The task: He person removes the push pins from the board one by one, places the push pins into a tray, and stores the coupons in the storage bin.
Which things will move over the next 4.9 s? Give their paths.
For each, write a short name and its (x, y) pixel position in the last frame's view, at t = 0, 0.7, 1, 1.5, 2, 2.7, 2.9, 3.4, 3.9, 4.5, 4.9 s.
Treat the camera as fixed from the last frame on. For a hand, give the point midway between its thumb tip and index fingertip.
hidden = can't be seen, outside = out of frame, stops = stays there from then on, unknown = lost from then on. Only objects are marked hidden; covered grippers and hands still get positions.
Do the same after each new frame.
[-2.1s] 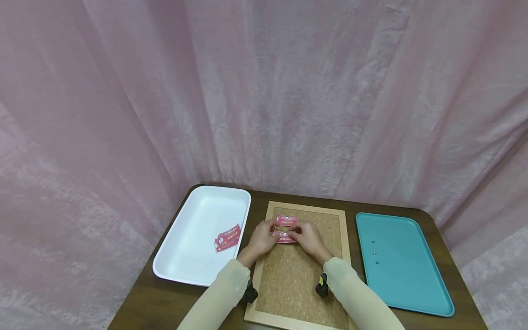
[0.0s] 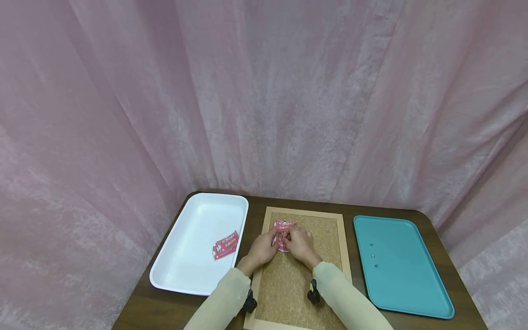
pink coupon: (281, 244) (281, 243) (282, 244) (281, 243) (282, 240) (277, 235) (274, 231) (268, 226) (259, 223) (248, 219) (239, 220)
small push pin: hidden hidden hidden hidden (293, 234) (302, 237) (303, 237) (311, 238) (320, 238) (328, 238) (333, 238)
left hand: (278, 236) (278, 239) (277, 239) (277, 237) (274, 233) (269, 228) (267, 226) (260, 221) (252, 218) (242, 217) (232, 220)
right hand: (281, 239) (281, 239) (281, 238) (282, 238) (289, 238) (300, 237) (301, 236) (309, 237) (319, 237) (326, 237) (331, 238)

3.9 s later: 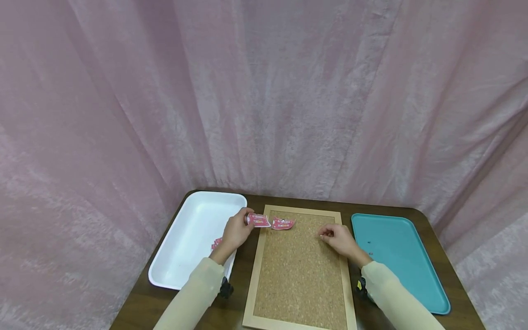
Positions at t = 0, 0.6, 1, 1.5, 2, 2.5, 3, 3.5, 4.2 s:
pink coupon: (257, 221) (247, 218) (238, 219) (229, 221) (225, 230) (224, 233) (224, 236) (227, 241) (227, 241)
small push pin: (318, 236) (326, 236) (331, 236) (335, 237) (347, 238) (360, 240) (367, 244) (369, 248) hidden
left hand: (251, 217) (241, 216) (231, 219) (220, 219) (218, 227) (216, 230) (215, 234) (217, 233) (233, 217)
right hand: (317, 235) (324, 235) (329, 236) (334, 236) (344, 238) (356, 239) (363, 242) (366, 247) (364, 241)

